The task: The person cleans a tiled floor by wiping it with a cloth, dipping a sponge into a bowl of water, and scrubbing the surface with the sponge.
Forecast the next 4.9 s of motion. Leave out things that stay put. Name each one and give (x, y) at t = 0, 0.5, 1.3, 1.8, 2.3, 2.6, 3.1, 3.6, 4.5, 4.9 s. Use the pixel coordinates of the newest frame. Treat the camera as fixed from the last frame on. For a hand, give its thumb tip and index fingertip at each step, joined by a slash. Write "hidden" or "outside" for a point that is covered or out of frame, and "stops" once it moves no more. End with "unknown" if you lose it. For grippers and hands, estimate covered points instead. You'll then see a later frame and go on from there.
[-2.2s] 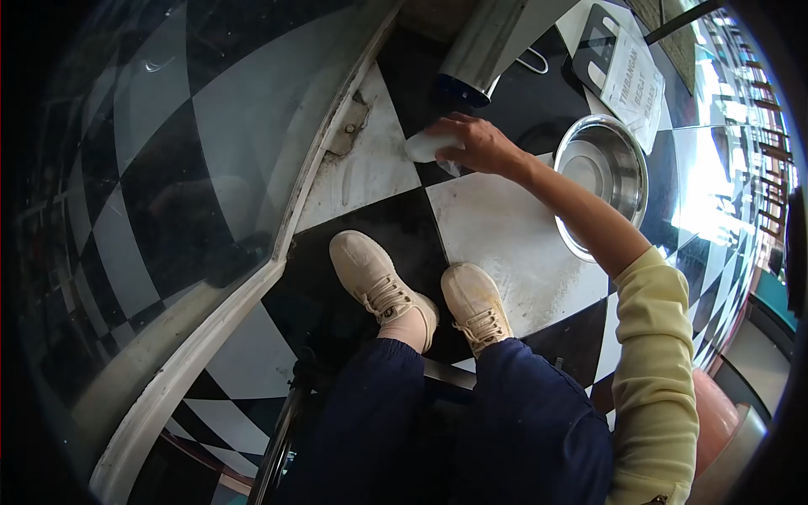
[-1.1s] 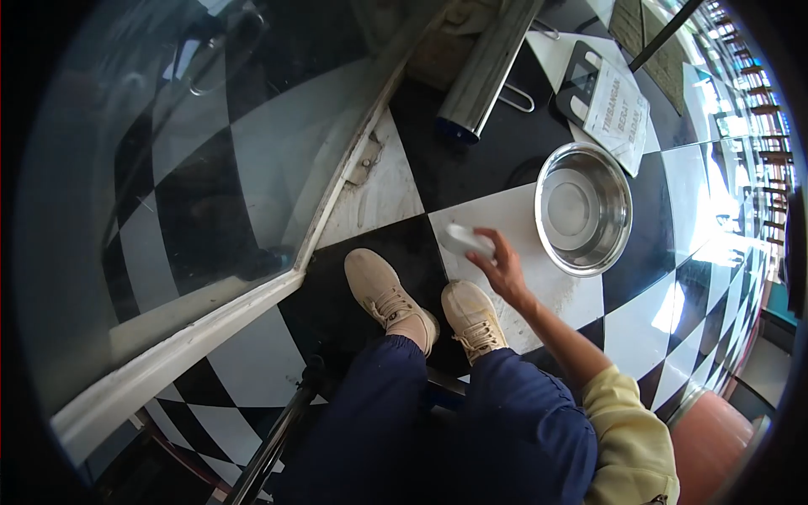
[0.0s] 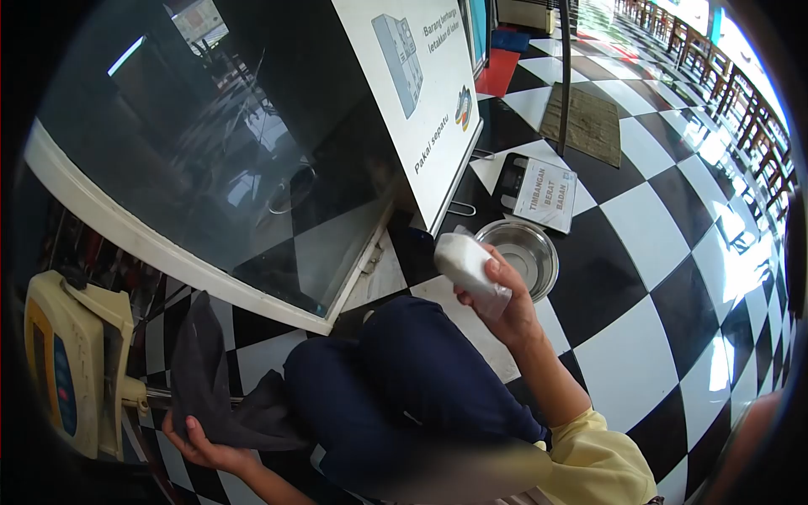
white sponge: (468, 269) (453, 296) hidden hidden hidden hidden hidden hidden hidden (448, 294)
dark grey cloth: (221, 391) (340, 300) (389, 299) (401, 307) (399, 281) (399, 281) (398, 274) (401, 279) (402, 285) (403, 286)
left hand: (184, 419)/(176, 402) (317, 285)/(327, 286) (379, 284)/(383, 284) (379, 308)/(378, 308) (385, 307)/(383, 304) (386, 307)/(383, 304) (386, 307)/(384, 304) (387, 310)/(387, 305) (384, 317)/(389, 315) (382, 317)/(387, 316)
right hand: (491, 261)/(467, 244) (451, 308)/(461, 299) (409, 264)/(411, 258) (391, 282)/(388, 265) (384, 247)/(380, 237) (392, 245)/(384, 236) (393, 240)/(385, 230) (394, 255)/(383, 248) stops

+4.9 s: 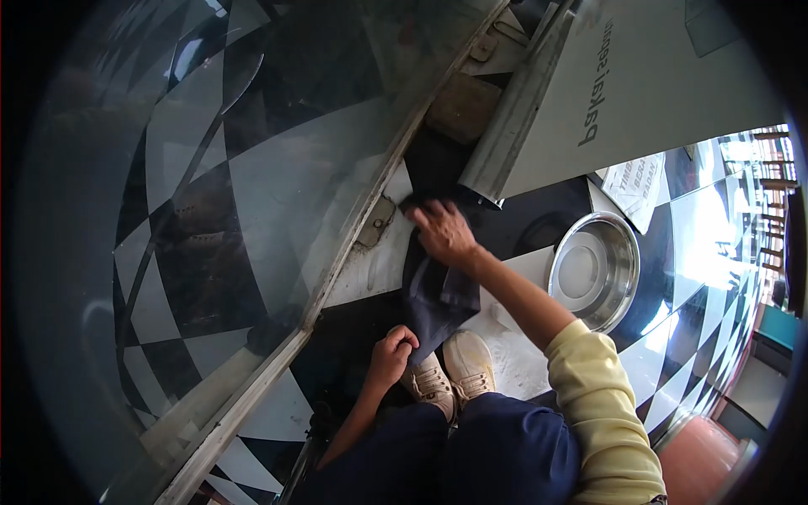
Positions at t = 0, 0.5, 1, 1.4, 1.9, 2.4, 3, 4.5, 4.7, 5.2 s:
dark grey cloth: (438, 293) (407, 329) (400, 346) (419, 335) (394, 343) (393, 359) (389, 355) (413, 267) (410, 287) (405, 301)
left hand: (405, 345)/(411, 343) (362, 379)/(365, 383) (365, 381)/(369, 385) (370, 378)/(374, 381) (363, 382)/(368, 384) (367, 383)/(371, 385) (363, 385)/(367, 388) (384, 350)/(391, 348) (378, 362)/(384, 361) (382, 381)/(388, 381)
right hand: (425, 232)/(410, 213) (393, 274)/(384, 248) (373, 318)/(358, 313) (410, 293)/(399, 275) (358, 312)/(346, 295) (346, 343)/(334, 338) (347, 329)/(335, 321) (407, 146)/(413, 126) (386, 204)/(384, 178) (341, 313)/(325, 291)

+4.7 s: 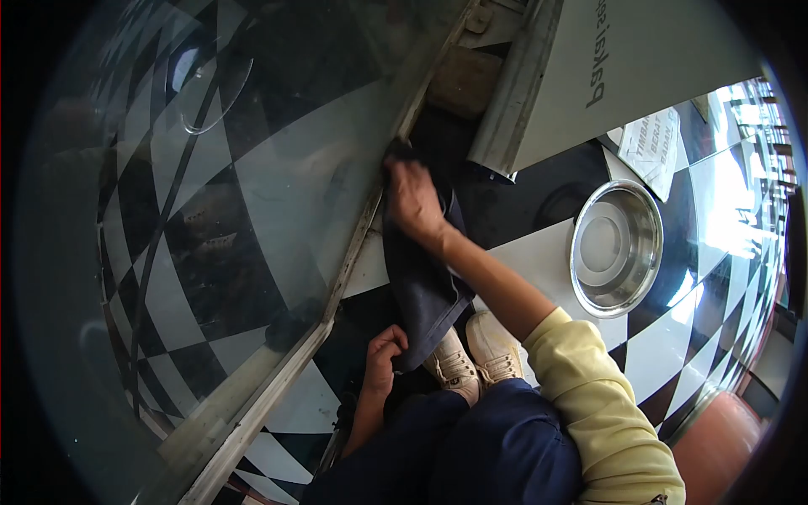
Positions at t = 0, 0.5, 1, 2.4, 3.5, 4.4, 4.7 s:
white sponge: (530, 294) (530, 294) (530, 294) (530, 294) (524, 294) (606, 279) (608, 262)
dark grey cloth: (423, 271) (420, 286) (405, 304) (440, 313) (474, 353) stops
left hand: (398, 351)/(404, 349) (404, 369)/(410, 369) (399, 380)/(405, 381) (419, 357)/(425, 352) (395, 386)/(404, 372) (331, 463)/(336, 444) outside
right hand: (394, 188)/(390, 162) (358, 302)/(340, 282) (347, 346)/(333, 334) (396, 301)/(375, 290) (519, 327)/(522, 311) (615, 313)/(622, 289) (617, 284)/(627, 266)

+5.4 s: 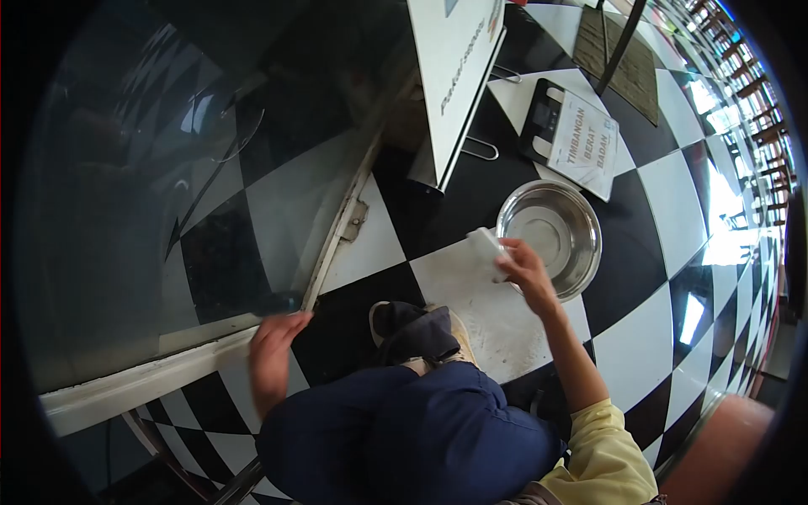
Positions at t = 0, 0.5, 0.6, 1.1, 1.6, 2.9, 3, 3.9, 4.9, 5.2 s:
white sponge: (490, 250) (382, 213) (381, 213) (380, 205) (380, 193) (369, 244) (365, 244) (372, 247) (376, 223) (375, 217)
left hand: (274, 330)/(296, 320) (417, 314)/(406, 290) (417, 315)/(406, 291) (416, 315)/(406, 290) (416, 315)/(407, 292) (359, 260)/(348, 246) (360, 251)/(351, 237) (370, 255)/(358, 240) (417, 313)/(404, 286) (417, 314)/(404, 285)
right hand: (496, 259)/(495, 244) (385, 226)/(391, 204) (382, 228)/(388, 207) (381, 216)/(390, 200) (379, 206)/(388, 189) (379, 252)/(380, 234) (375, 257)/(377, 233) (383, 265)/(383, 237) (378, 229)/(379, 212) (382, 226)/(381, 207)

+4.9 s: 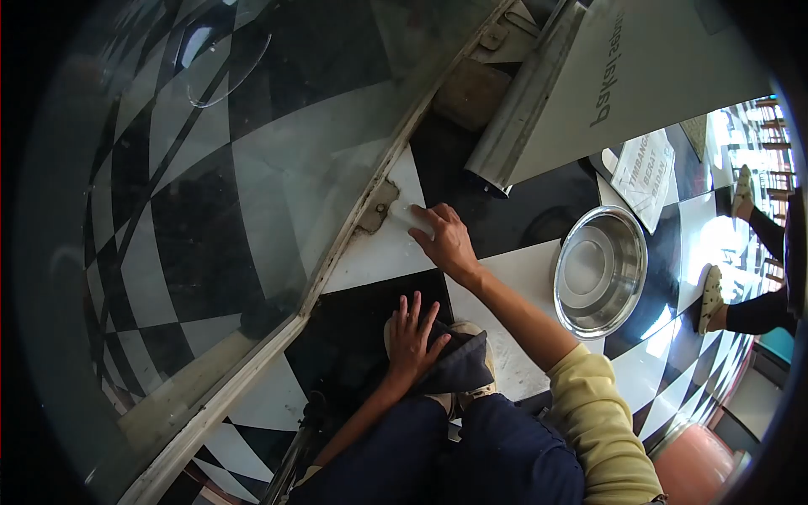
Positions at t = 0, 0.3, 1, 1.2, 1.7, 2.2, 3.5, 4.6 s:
white sponge: (414, 220) (414, 212) (405, 180) (403, 177) (403, 177) (404, 178) (410, 193) (405, 257)
right hand: (415, 227)/(418, 204) (421, 224)/(423, 199) (414, 195)/(409, 174) (412, 191)/(408, 167) (419, 188)/(408, 175) (422, 189)/(415, 181) (425, 207)/(423, 199) (415, 262)/(408, 239)

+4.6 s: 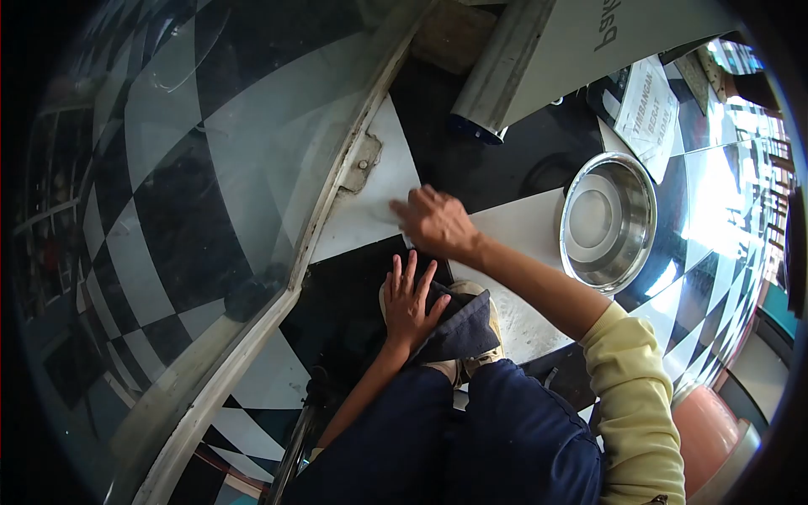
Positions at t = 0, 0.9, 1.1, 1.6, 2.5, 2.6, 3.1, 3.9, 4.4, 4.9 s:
white sponge: (394, 215) (402, 186) (393, 239) (421, 235) (434, 235) (450, 195) (440, 200) (439, 217) (410, 232) (355, 206)
right hand: (405, 220)/(394, 195) (411, 204)/(401, 183) (414, 231)/(398, 214) (444, 240)/(434, 216) (458, 240)/(441, 221) (461, 221)/(449, 196) (456, 223)/(442, 201) (460, 222)/(440, 208) (439, 231)/(421, 213) (373, 222)/(358, 202)

